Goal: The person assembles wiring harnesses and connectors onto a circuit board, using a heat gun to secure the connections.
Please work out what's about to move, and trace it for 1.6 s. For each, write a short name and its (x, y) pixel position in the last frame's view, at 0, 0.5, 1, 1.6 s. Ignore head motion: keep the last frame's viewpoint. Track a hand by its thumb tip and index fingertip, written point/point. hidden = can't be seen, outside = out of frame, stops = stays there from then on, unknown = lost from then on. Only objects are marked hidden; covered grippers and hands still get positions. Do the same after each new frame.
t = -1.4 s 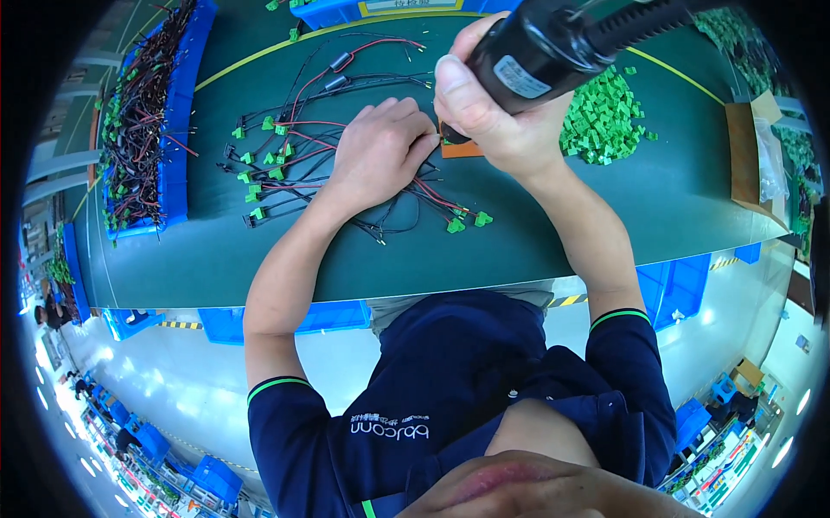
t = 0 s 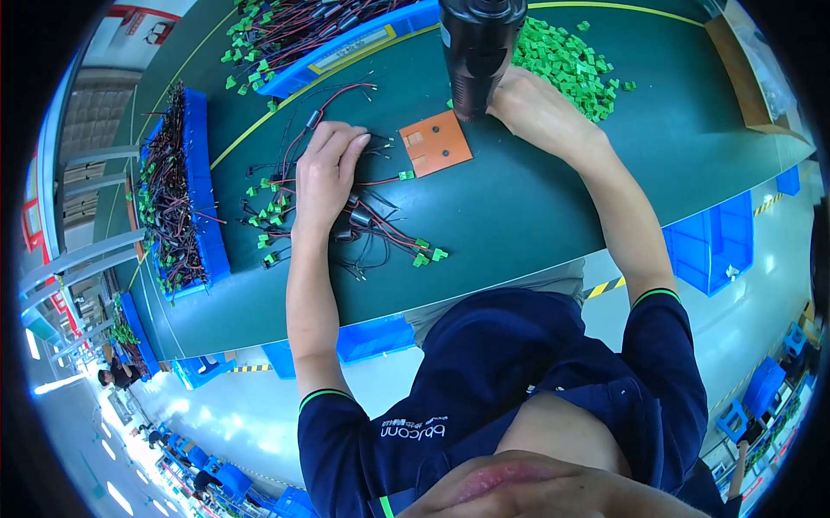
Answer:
black wire harness with bare ends: (340, 145) (356, 146) (376, 148) (355, 164)
small green connector: hidden (468, 193) (434, 135) (436, 128)
left hand: (364, 142)/(365, 132) (345, 148)/(342, 143) (404, 149)/(401, 143) (403, 156)/(400, 150)
right hand: (488, 113)/(476, 98) (474, 214)/(463, 203) (441, 148)/(424, 130) (443, 142)/(428, 123)

